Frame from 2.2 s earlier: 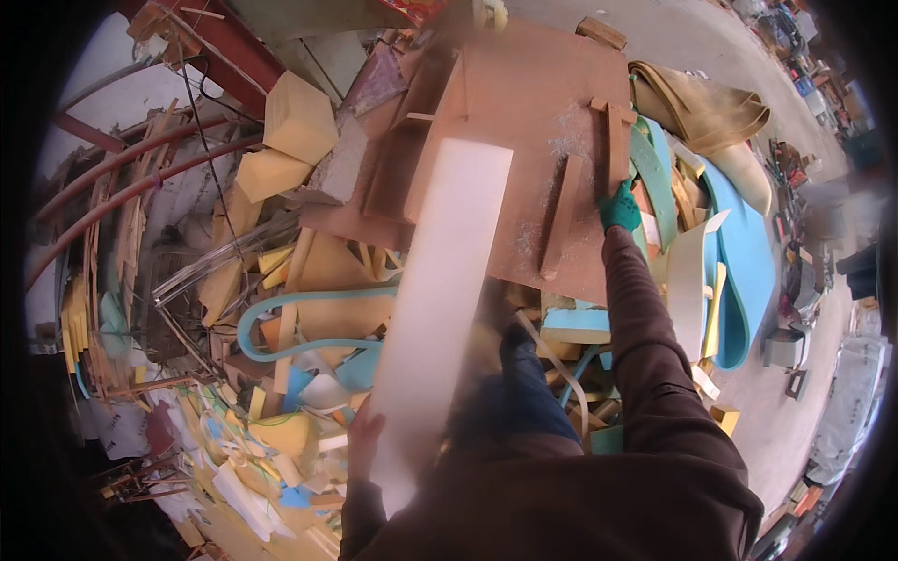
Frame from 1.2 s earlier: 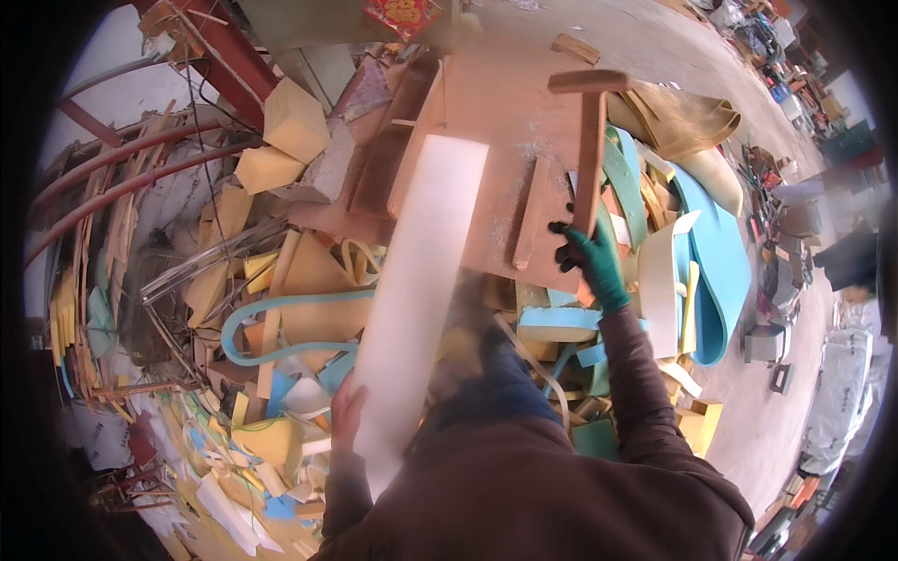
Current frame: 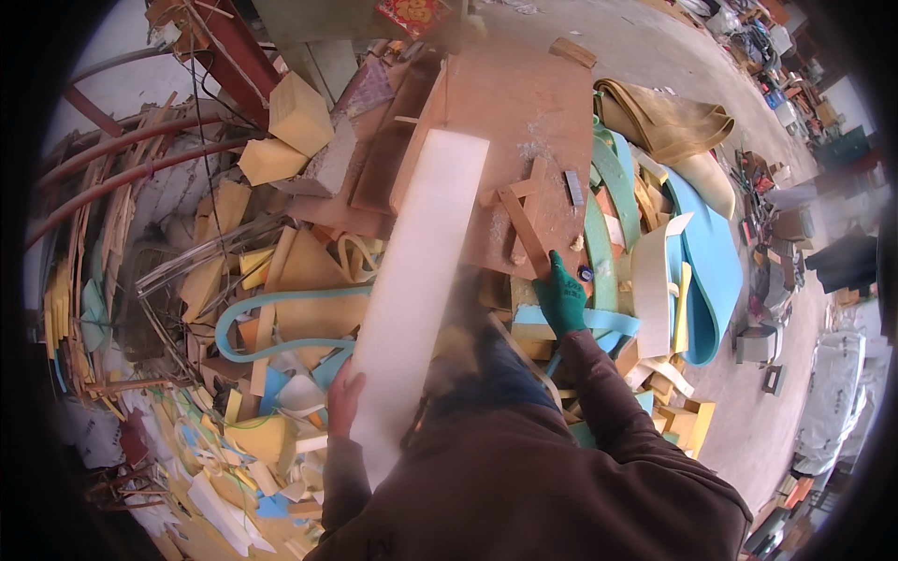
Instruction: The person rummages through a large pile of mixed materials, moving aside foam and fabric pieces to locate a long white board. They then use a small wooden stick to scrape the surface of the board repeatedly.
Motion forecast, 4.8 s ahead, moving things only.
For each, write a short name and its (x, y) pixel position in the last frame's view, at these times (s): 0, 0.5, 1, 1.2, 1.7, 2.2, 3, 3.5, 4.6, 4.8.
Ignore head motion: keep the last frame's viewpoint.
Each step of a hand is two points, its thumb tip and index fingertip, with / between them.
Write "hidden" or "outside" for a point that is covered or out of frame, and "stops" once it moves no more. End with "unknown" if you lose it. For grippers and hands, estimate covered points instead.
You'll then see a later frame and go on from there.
long white foam slab: (417, 288) (415, 285) (418, 291) (418, 288) (420, 284) (421, 275) (425, 263) (432, 235) (433, 240) (436, 242)
T-shaped wooden push stick: (523, 229) (503, 235) (502, 231) (503, 229) (506, 217) (508, 209) (505, 239) (510, 202) (505, 239) (505, 239)
left hand: (362, 375)/(356, 355) (365, 374)/(362, 357) (363, 407)/(349, 386) (363, 405)/(352, 384) (362, 391)/(351, 371) (363, 377)/(355, 360) (371, 357)/(362, 342) (379, 316)/(364, 304) (386, 400)/(382, 394) (383, 414)/(378, 411)
right hand: (537, 279)/(553, 252) (498, 280)/(496, 273) (494, 279)/(495, 275) (497, 275)/(498, 272) (498, 263)/(499, 260) (500, 254)/(502, 252) (505, 290)/(505, 284) (506, 248)/(506, 245) (505, 297)/(504, 293) (505, 292)/(506, 286)

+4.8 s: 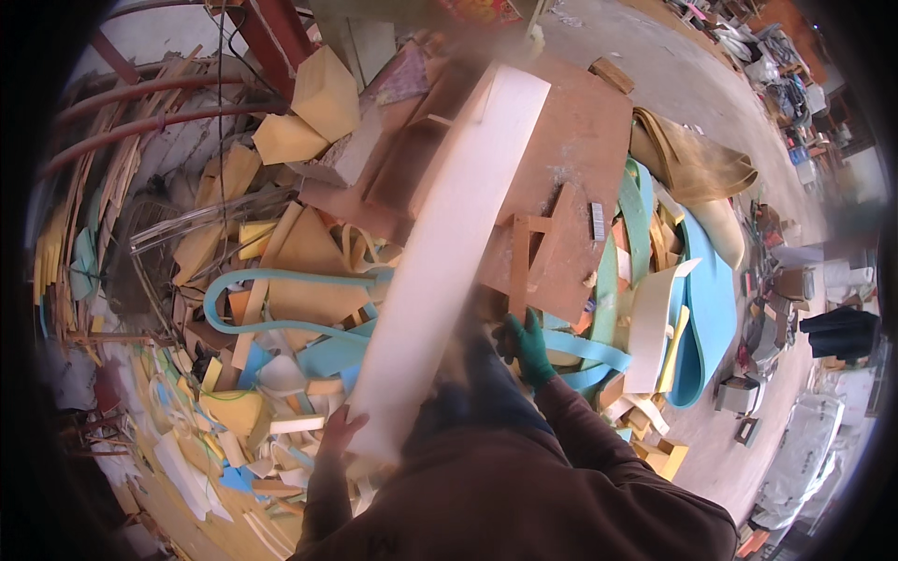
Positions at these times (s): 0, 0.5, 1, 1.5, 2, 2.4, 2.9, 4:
long white foam slab: (446, 250) (461, 213) (476, 180) (470, 191) (474, 179) (481, 157) (490, 142) (495, 134)
T-shaped wooden push stick: (519, 261) (537, 206) (551, 171) (521, 260) (524, 249) (536, 216) (546, 182) (530, 230)
left hand: (366, 416)/(361, 411) (377, 353)/(377, 346) (395, 294)/(395, 295) (387, 320)/(385, 320) (384, 323)/(387, 327) (399, 286)/(402, 292) (421, 240)/(408, 252) (464, 244)/(449, 232)
right hand: (510, 316)/(511, 309) (526, 249)/(526, 252) (539, 201)/(538, 206) (513, 317)/(514, 312) (516, 303)/(516, 300) (527, 264)/(525, 266) (534, 221)/(533, 225) (522, 280)/(519, 280)

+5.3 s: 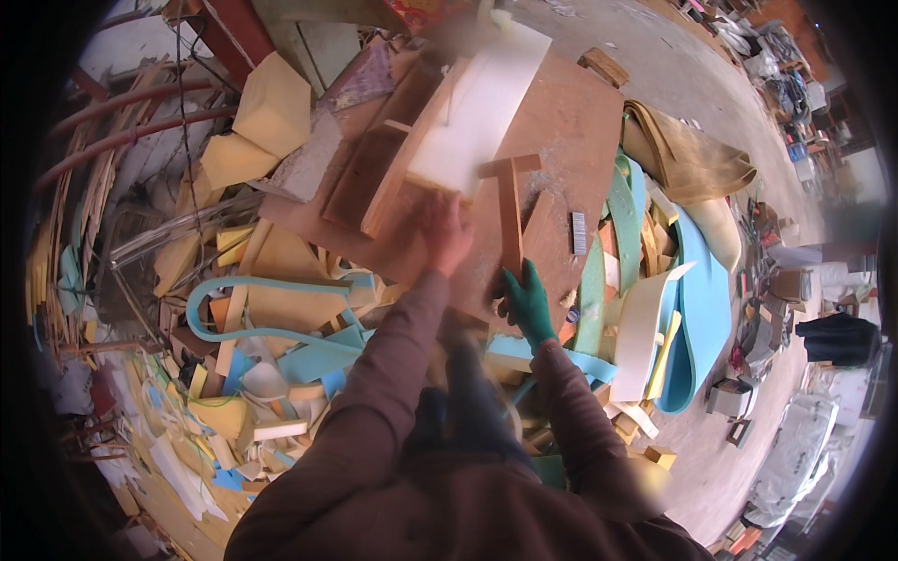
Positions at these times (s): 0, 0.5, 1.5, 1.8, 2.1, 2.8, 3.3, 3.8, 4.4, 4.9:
long white foam slab: (477, 109) (489, 98) (483, 104) (484, 103) (483, 101) (488, 92) (488, 88) (494, 83) stops
T-shaped wooden push stick: (511, 210) (524, 192) (517, 208) (517, 207) (513, 250) (505, 224) (509, 211) (511, 196) (508, 183) (508, 184)
straight wooden stick: (535, 231) (535, 231) (406, 227) (405, 218) (406, 216) (411, 205) (405, 196) (413, 178) (413, 169) (405, 188)
left hand: (467, 222)/(456, 191) (496, 277)/(485, 264) (396, 270)/(386, 256) (394, 263)/(398, 258) (392, 258)/(400, 261) (400, 242)/(405, 250) (395, 231)/(400, 241) (403, 208)/(408, 216) (411, 193)/(413, 204) (406, 220)/(410, 234)
right hand: (505, 274)/(512, 260) (513, 253)/(515, 254) (510, 250)/(511, 253) (509, 251)/(511, 252) (511, 295)/(508, 291) (503, 273)/(502, 269) (505, 259)/(504, 256) (505, 246)/(503, 245) (508, 230)/(509, 231) (509, 224)/(510, 226)

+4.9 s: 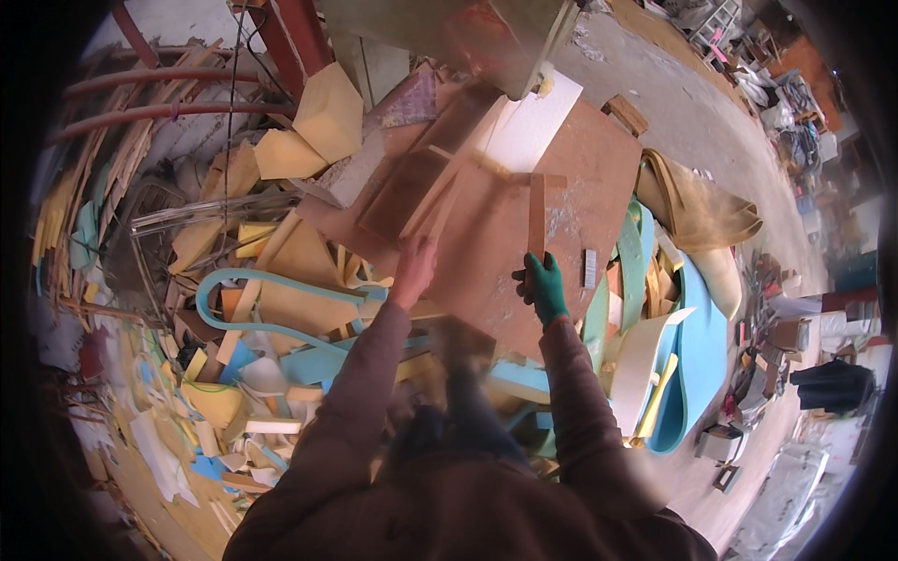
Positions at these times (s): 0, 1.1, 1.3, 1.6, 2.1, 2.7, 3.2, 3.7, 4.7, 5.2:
long white foam slab: (533, 121) (551, 121) (551, 117) (551, 117) (550, 117) (635, 112) (638, 165) (634, 163) (774, 271) (740, 295)
T-shaped wooden push stick: (537, 215) (606, 222) (587, 232) stops
straight wooden stick: (443, 208) (529, 184) (531, 186) (530, 188) (532, 188) (565, 191) (540, 209) (529, 155) (661, 153) (569, 266)
left hand: (436, 238)/(438, 251) (524, 219)/(510, 210) (526, 228)/(509, 214) (523, 238)/(509, 220) (524, 229)/(509, 215) (550, 257)/(531, 237) (533, 281)/(521, 259) (544, 175)/(526, 179) (652, 166)/(646, 178) (540, 326)/(530, 306)
right hand: (529, 253)/(529, 256) (577, 271)/(572, 271) (556, 278)/(553, 281) (566, 197)/(567, 199) (532, 149)/(549, 158) (646, 140)/(643, 134) (639, 216)/(636, 221) (627, 204)/(624, 208) (743, 389)/(748, 382) (716, 342)/(710, 324)

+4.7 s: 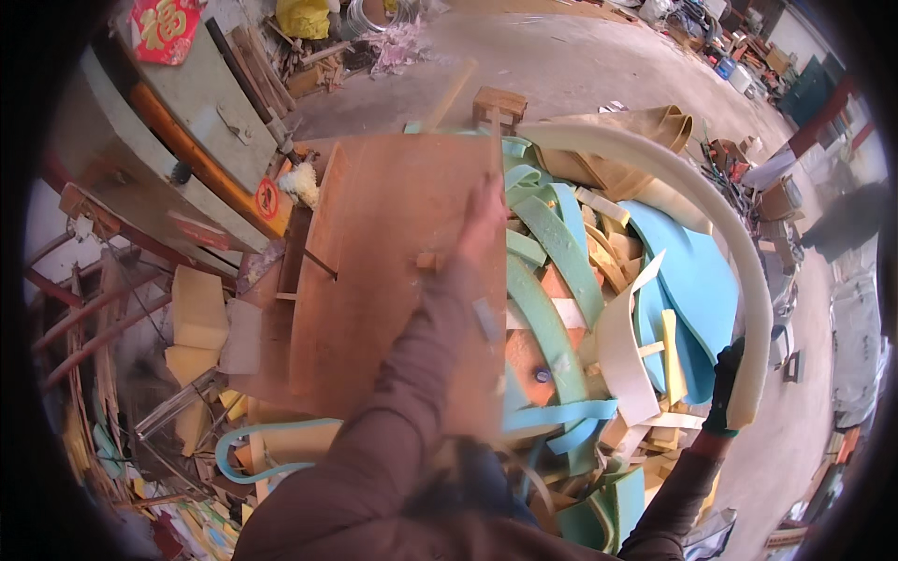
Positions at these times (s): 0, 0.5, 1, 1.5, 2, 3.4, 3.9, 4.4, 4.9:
long white foam slab: (709, 196) (662, 275) (483, 465) outside (349, 507) (341, 463) (332, 453) (337, 447) (332, 454)
T-shaped wooden push stick: (428, 261) (428, 261) (428, 261) (428, 261) (428, 261) (428, 261) (428, 261) (449, 308) (428, 389)
straight wooden stick: (497, 151) (449, 339) (409, 378) stops
left hand: (496, 172)/(498, 187) (457, 405)/(442, 388) (444, 477)/(439, 441) outside/(248, 537) outside (327, 540)/(324, 527) (325, 539)/(321, 526) (325, 531)/(320, 519) (326, 531)/(324, 519)
right hand: (739, 346)/(742, 333) (673, 321)/(657, 304) (496, 437)/(495, 420) (574, 403)/(545, 373) (405, 458)/(390, 443) (359, 443)/(368, 420) (376, 406)/(388, 380) (458, 353)/(479, 325) (476, 401)/(461, 394)

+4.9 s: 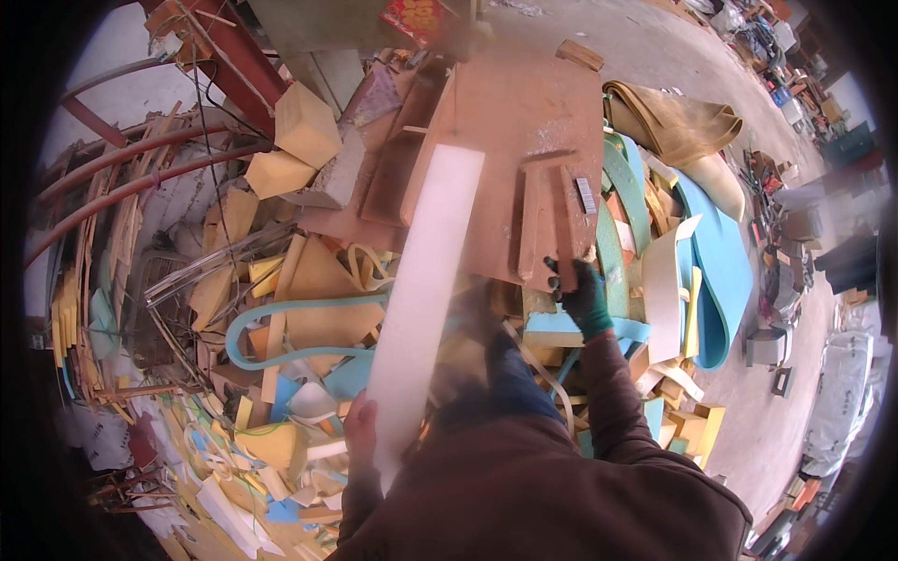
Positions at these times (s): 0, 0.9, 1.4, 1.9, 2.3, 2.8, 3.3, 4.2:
long white foam slab: (421, 295) (426, 295) (423, 293) (422, 290) (426, 283) (430, 276) (433, 261) (436, 247)
T-shaped wooden push stick: (560, 217) (507, 228) (512, 254) (504, 251) (506, 242) (507, 229) (510, 207) (505, 246)
left hand: (373, 403)/(370, 391) (374, 401)/(372, 388) (373, 397)/(369, 384) (373, 389)/(366, 378) (377, 380)/(368, 369) (380, 367)/(372, 357) (385, 343)/(377, 334) (391, 322)/(384, 313)
right hand: (577, 257)/(561, 252) (514, 278)/(516, 265) (519, 297)/(517, 288) (505, 306)/(506, 297) (512, 291)/(510, 286) (516, 274)/(512, 275) (515, 253)/(510, 253) (510, 305)/(511, 296)

